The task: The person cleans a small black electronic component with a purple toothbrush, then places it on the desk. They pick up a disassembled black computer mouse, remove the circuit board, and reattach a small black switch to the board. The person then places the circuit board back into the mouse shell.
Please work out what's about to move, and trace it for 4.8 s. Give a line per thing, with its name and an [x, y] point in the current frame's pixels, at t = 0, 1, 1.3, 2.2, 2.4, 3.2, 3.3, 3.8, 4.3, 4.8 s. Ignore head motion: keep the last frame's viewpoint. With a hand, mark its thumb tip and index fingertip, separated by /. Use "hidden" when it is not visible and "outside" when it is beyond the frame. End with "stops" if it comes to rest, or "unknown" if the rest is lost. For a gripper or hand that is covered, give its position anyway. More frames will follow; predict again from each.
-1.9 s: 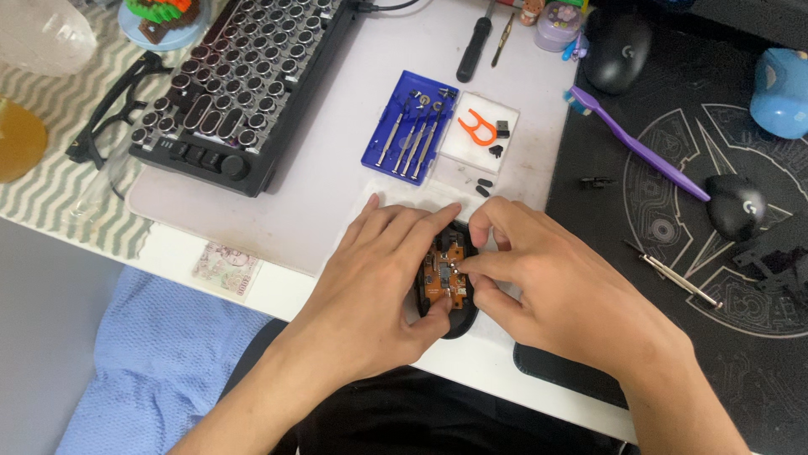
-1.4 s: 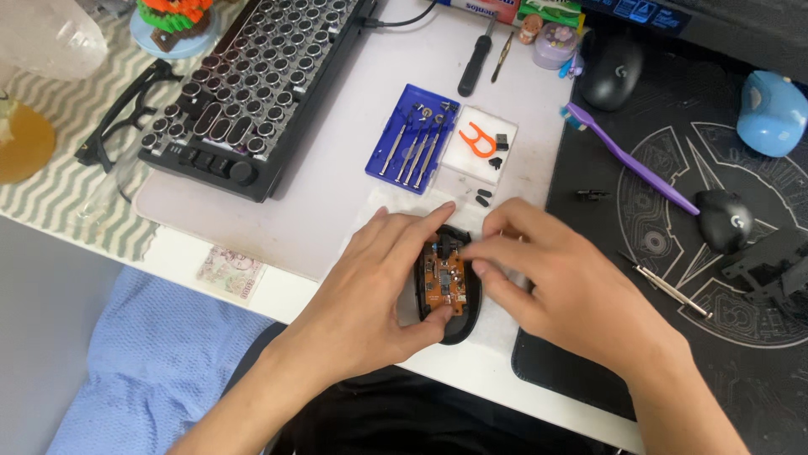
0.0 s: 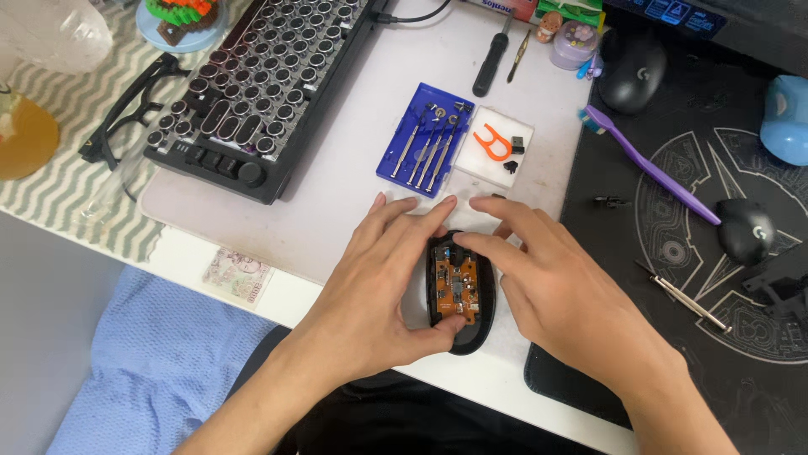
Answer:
left hand: [460, 322]/[454, 199] [464, 322]/[452, 249] [463, 321]/[453, 248] [462, 321]/[451, 246] [462, 321]/[451, 246] [466, 324]/[454, 225] [466, 322]/[455, 227] [467, 321]/[459, 232] [472, 328]/[458, 235] [463, 325]/[461, 243]
right hand: [507, 265]/[461, 242] [512, 264]/[466, 248] [511, 267]/[467, 248] [506, 262]/[465, 237] [508, 264]/[464, 238] [482, 261]/[471, 253] [480, 262]/[471, 255] [483, 257]/[473, 257] [482, 256]/[474, 254] [486, 257]/[477, 263]

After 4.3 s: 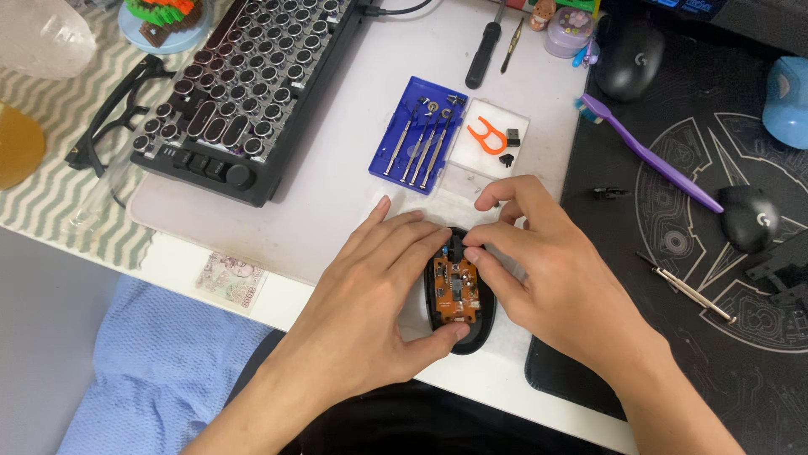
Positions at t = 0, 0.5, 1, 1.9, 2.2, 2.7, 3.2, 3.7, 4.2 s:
left hand: [469, 328]/[453, 233] [460, 325]/[455, 241] [460, 330]/[453, 241] [456, 330]/[458, 244] [455, 330]/[457, 245] [456, 327]/[458, 244] [455, 328]/[461, 243] [457, 334]/[456, 243] [457, 340]/[457, 244]
right hand: [477, 254]/[469, 251] [482, 255]/[473, 261] [500, 254]/[463, 239] [504, 257]/[466, 241] [502, 257]/[464, 242] [505, 256]/[468, 254] [477, 268]/[462, 229] [461, 277]/[451, 239] [462, 267]/[452, 236]

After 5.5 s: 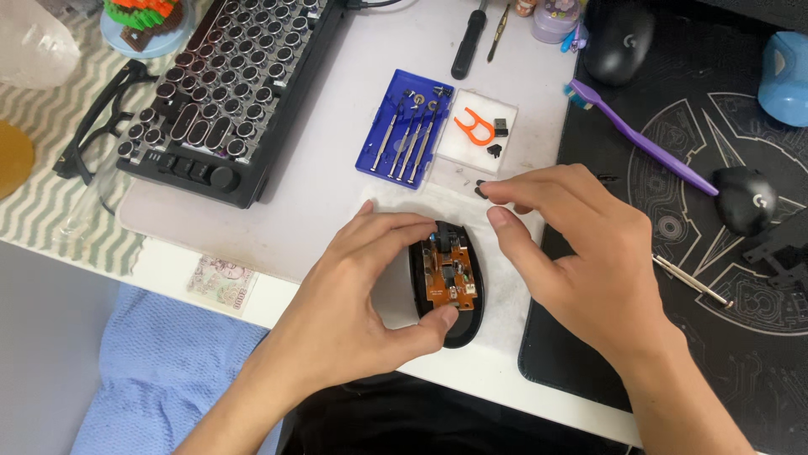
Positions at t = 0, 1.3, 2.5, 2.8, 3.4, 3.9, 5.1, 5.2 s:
orange mouse circuit board: [448, 269] [377, 199] [397, 223] [428, 253] [441, 262] [443, 264] [453, 267] [443, 256]
small black switch: [494, 150] [494, 150] [505, 243] [499, 319] [481, 313] [483, 315] [486, 316] hidden
left hand: [452, 316]/[439, 228] [376, 232]/[361, 187] [396, 263]/[378, 196] [431, 317]/[394, 204] [459, 333]/[396, 213] [456, 339]/[401, 217] [463, 335]/[410, 234] [465, 325]/[398, 215]
right hand: [498, 209]/[488, 192] [535, 172]/[527, 170] [520, 238]/[493, 244] [509, 312]/[487, 318] [498, 325]/[481, 294] [489, 334]/[499, 311] [497, 330]/[502, 309] [495, 320]/[486, 300]

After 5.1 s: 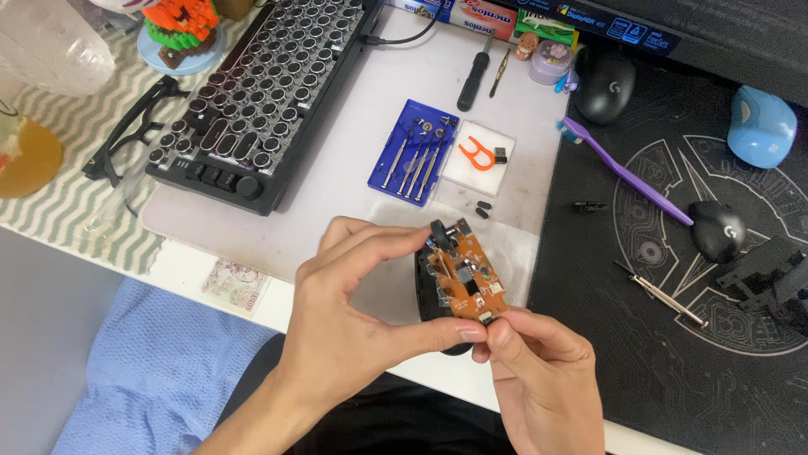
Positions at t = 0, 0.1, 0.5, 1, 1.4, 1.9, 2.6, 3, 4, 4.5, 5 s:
orange mouse circuit board: [463, 273] [455, 263] [449, 271] [456, 282] [458, 285] [455, 283] [449, 287] stops
left hand: [474, 332]/[431, 239] [477, 322]/[422, 221] [460, 316]/[421, 221] [467, 328]/[442, 245] [462, 328]/[447, 249] [457, 327]/[444, 246] [449, 335]/[436, 249] stops
right hand: [500, 335]/[505, 316] [498, 326]/[490, 307] [496, 325]/[478, 309] [579, 279]/[558, 274] [574, 270]/[555, 267] [568, 265]/[551, 258] [544, 281]/[529, 272] [530, 289]/[517, 275] [463, 317]/[460, 285] [462, 315]/[461, 292] [459, 317]/[459, 295]

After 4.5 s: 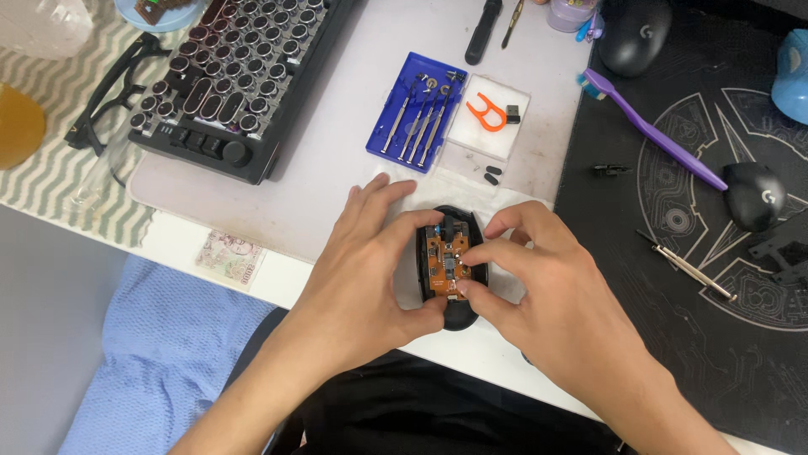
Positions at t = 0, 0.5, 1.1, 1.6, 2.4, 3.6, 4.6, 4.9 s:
left hand: [444, 305]/[442, 220] [448, 306]/[439, 219] [436, 300]/[440, 217] [442, 286]/[436, 223] stops
right hand: [466, 290]/[465, 266] [462, 292]/[463, 268] [467, 275]/[460, 262] [468, 275]/[460, 269] [465, 279]/[462, 272] [477, 276]/[491, 304] [470, 276]/[470, 278] [476, 270]/[480, 281]

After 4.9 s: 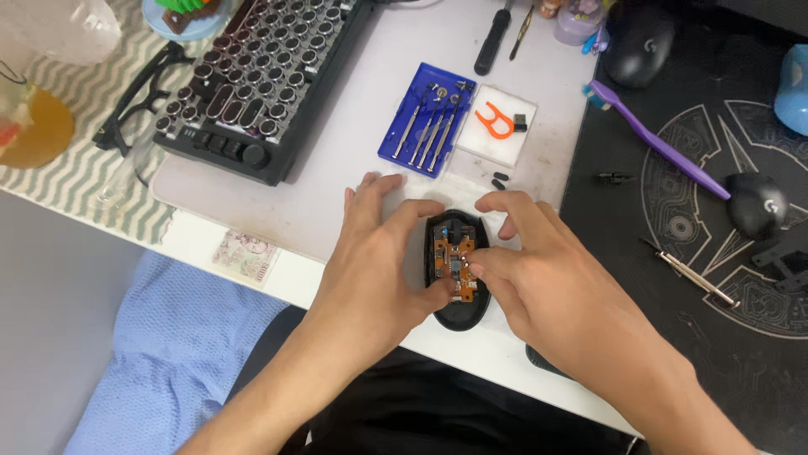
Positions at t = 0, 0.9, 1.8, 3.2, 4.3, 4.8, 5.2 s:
left hand: [447, 286]/[442, 209] [437, 300]/[427, 236] [456, 344]/[434, 201] [457, 343]/[442, 208] [456, 345]/[441, 227] [454, 348]/[433, 218] [455, 348]/[435, 222]
right hand: [482, 271]/[486, 283] [485, 282]/[455, 274] [497, 283]/[458, 270] [505, 291]/[451, 270] [520, 275]/[483, 260] [467, 243]/[461, 222] [465, 244]/[458, 226]

